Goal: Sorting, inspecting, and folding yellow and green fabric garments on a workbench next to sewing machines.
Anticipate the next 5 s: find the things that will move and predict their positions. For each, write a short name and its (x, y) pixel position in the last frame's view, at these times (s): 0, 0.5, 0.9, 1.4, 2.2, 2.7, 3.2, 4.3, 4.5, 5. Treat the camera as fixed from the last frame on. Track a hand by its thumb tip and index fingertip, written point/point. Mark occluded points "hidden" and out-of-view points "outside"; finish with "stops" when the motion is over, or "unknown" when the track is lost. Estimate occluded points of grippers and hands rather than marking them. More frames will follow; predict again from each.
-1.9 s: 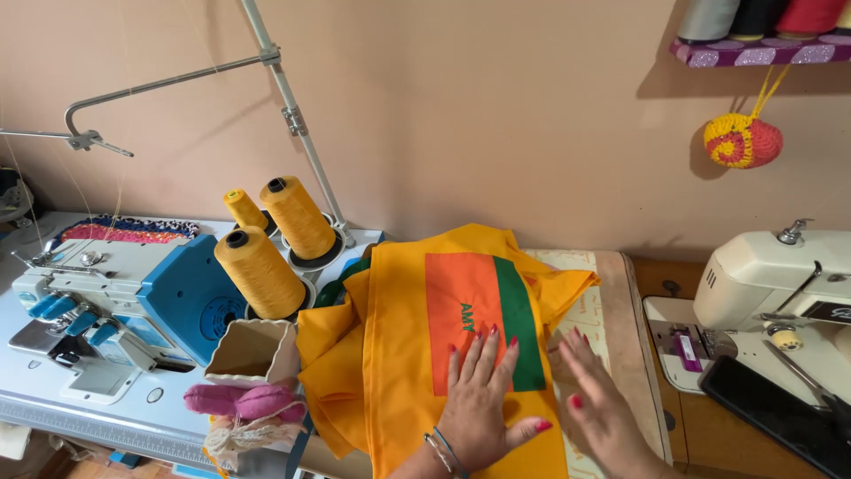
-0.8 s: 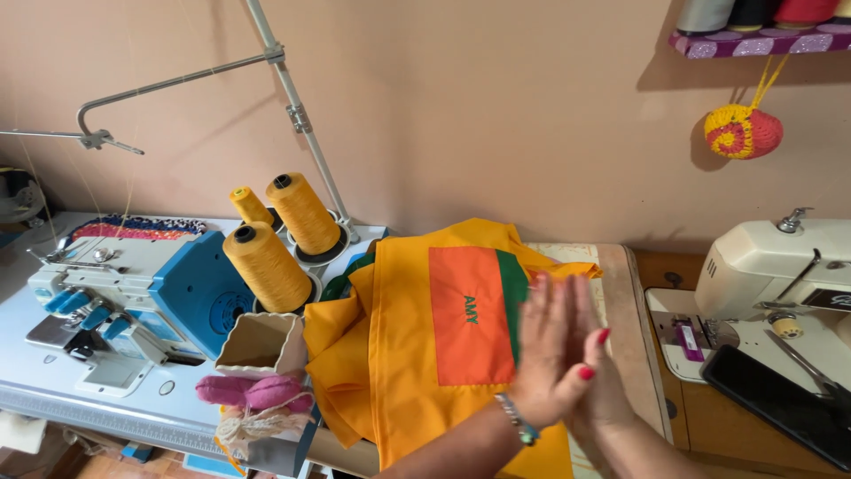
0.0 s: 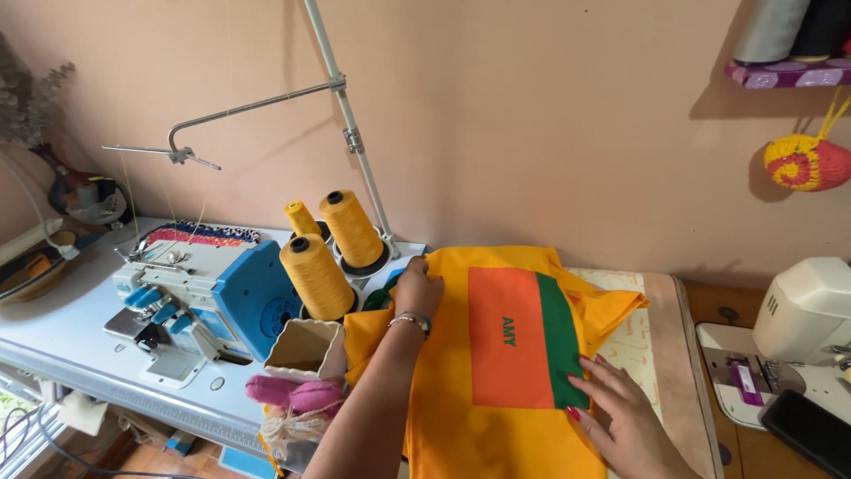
yellow smock with AMY pocket: (503, 362) (556, 349) (594, 331) (566, 366) (570, 375) (571, 392) (553, 377) (553, 379) (551, 370) (563, 367)
left hand: (434, 279)/(426, 264) (559, 320)/(558, 293) (455, 263)/(433, 252) (455, 299)/(458, 280) (414, 403)/(430, 397) (374, 438)/(390, 441) (395, 428)/(392, 424) (456, 416)/(448, 395) (587, 462)/(591, 419) (578, 446)/(589, 403)
right hand: (573, 411)/(565, 376) (642, 338)/(650, 310) (712, 235)/(715, 227) (661, 310)/(656, 278) outside/(747, 462) outside (720, 403)/(735, 383) (741, 441)/(737, 400) (749, 443)/(727, 406) (628, 436)/(617, 407)

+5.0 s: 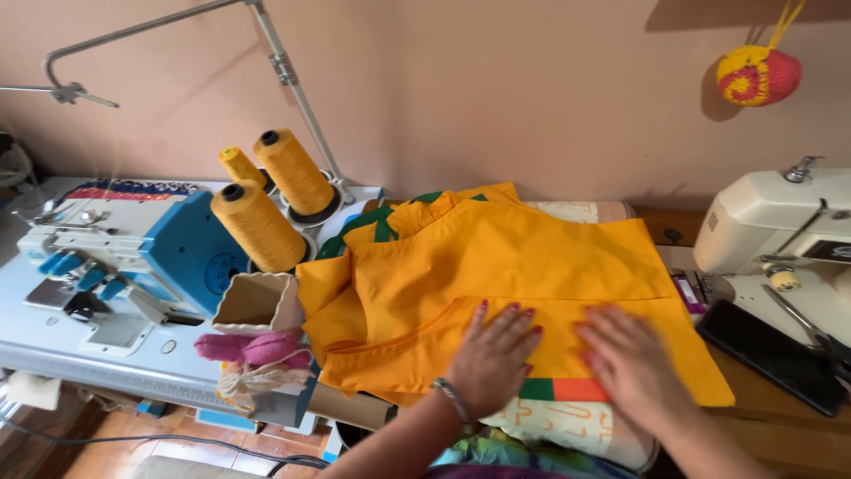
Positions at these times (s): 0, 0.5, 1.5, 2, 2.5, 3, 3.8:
yellow smock with AMY pocket: (519, 295) (527, 303) (509, 330) (512, 341) (525, 340) (532, 343) (538, 330)
left hand: (533, 367)/(543, 327) (415, 270)/(411, 235) (336, 273)/(354, 270) (359, 301)/(365, 295) (539, 347)/(538, 299) (426, 281)/(405, 285) (551, 336)/(535, 289)
right hand: (579, 353)/(570, 328) (628, 276)/(613, 260) (708, 339)/(696, 334) (705, 384)/(680, 375) (587, 333)/(578, 301) (645, 307)/(647, 292) (674, 305)/(681, 297)

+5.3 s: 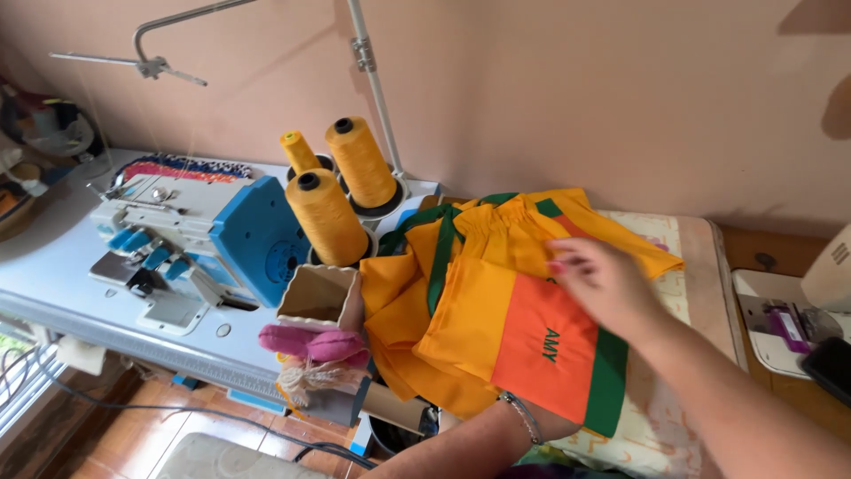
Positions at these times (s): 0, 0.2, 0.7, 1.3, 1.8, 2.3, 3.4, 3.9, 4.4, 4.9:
yellow smock with AMY pocket: hidden hidden (542, 357) (660, 359) (644, 353) (657, 276) (679, 400) (657, 369) (651, 367) (648, 363)
right hand: (557, 265)/(552, 241) (651, 350)/(643, 330) (622, 365)/(608, 359) (712, 312)/(688, 290) (732, 345)/(719, 323) (724, 269)/(726, 252) (711, 446)/(694, 426) (696, 378)/(696, 380) (705, 371)/(722, 333) (705, 355)/(700, 323)

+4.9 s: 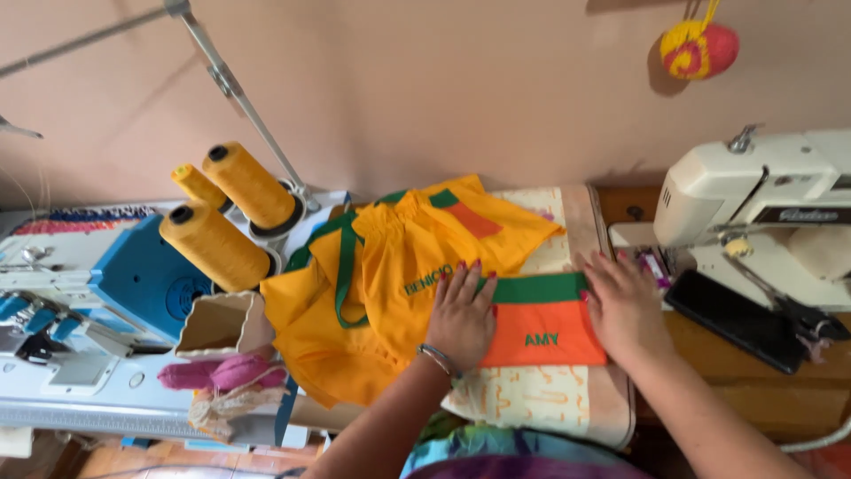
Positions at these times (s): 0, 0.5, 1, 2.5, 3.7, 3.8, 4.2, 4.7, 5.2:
yellow smock with AMY pocket: (539, 321) (532, 319) (536, 318) (541, 320) (574, 199) (563, 196) (582, 203) stops
yellow BENICIO drawstring bag: (410, 275) (410, 275) (410, 275) (410, 275) (410, 275) (410, 275) (410, 275) (429, 276) (552, 241)
left hand: (495, 312)/(495, 276) (493, 314)/(492, 278) (490, 312)/(489, 277) (493, 315)/(490, 278) (494, 316)/(482, 275) (494, 317)/(481, 276) (402, 256)/(391, 240) (426, 230)/(424, 212) (509, 192)/(497, 175)
right hand: (583, 303)/(575, 276) (539, 335)/(544, 329) (653, 327)/(639, 298) (591, 301)/(594, 287) (618, 186)/(631, 165) (599, 191)/(611, 158) (520, 196)/(506, 188) (458, 220)/(467, 192) (592, 192)/(606, 164)

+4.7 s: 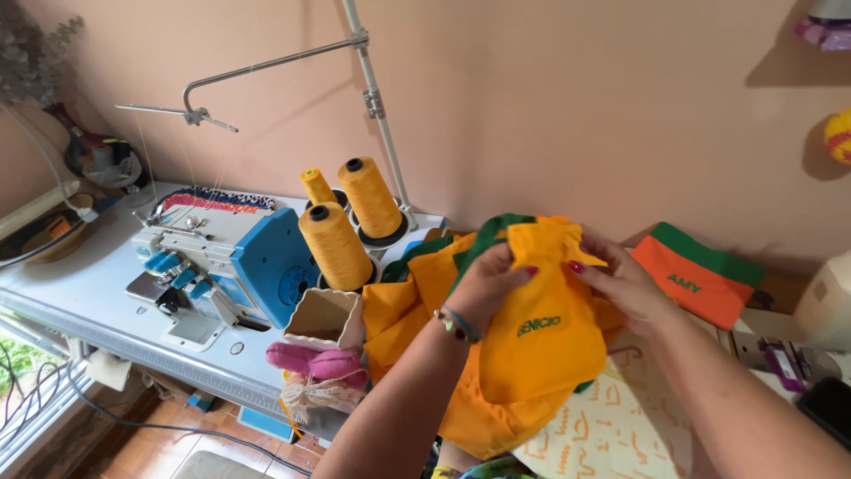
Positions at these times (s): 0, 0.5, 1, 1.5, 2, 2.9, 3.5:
yellow BENICIO drawstring bag: (539, 317) (694, 310) (673, 437) (670, 404) (661, 389) (728, 408) (850, 453)
left hand: (540, 271)/(539, 254) (642, 252)/(632, 234) outside/(659, 456) (620, 394)/(603, 406) (609, 374)/(574, 346) (619, 362)/(631, 355) (753, 404)/(755, 404)
right hand: (568, 268)/(577, 242) (732, 268)/(752, 243) outside (712, 422)/(708, 401) (697, 387)/(719, 369) (794, 417)/(793, 393) outside

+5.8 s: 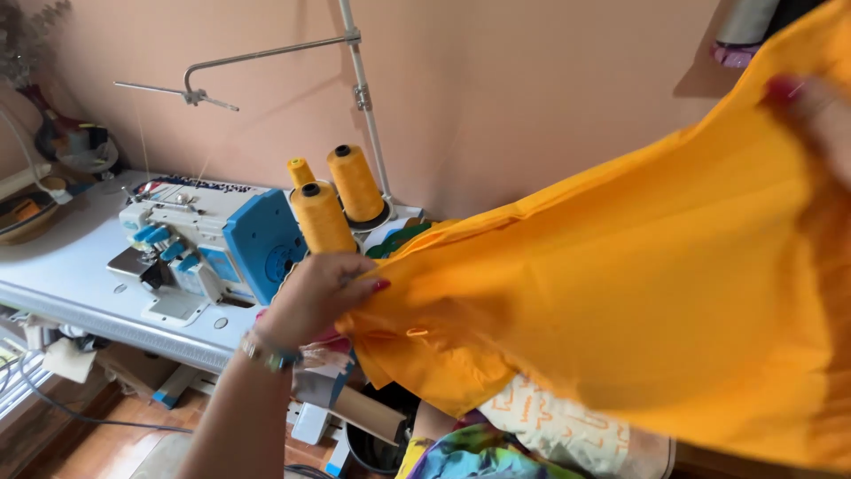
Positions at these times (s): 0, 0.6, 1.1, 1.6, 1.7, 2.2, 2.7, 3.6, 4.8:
yellow smock with BENICIO pocket: (625, 293) (517, 343) (508, 362) (512, 362) (513, 360) (518, 362) (522, 366) (508, 367) (501, 333)
left hand: (385, 284)/(385, 286) (394, 262)/(396, 265) (392, 294)/(391, 297) (462, 278)/(446, 282) (465, 274)/(446, 282) (467, 316)/(487, 300) (471, 330)/(481, 318) (446, 328)/(426, 299) (373, 346)/(367, 353)
right hand: (776, 85)/(763, 88) (624, 245)/(621, 243) (630, 334)/(617, 330) (596, 292)/(595, 292) (598, 294)/(597, 296) (597, 313)/(601, 305) (594, 338)/(598, 330) (585, 341)/(603, 308) (628, 328)/(632, 317)

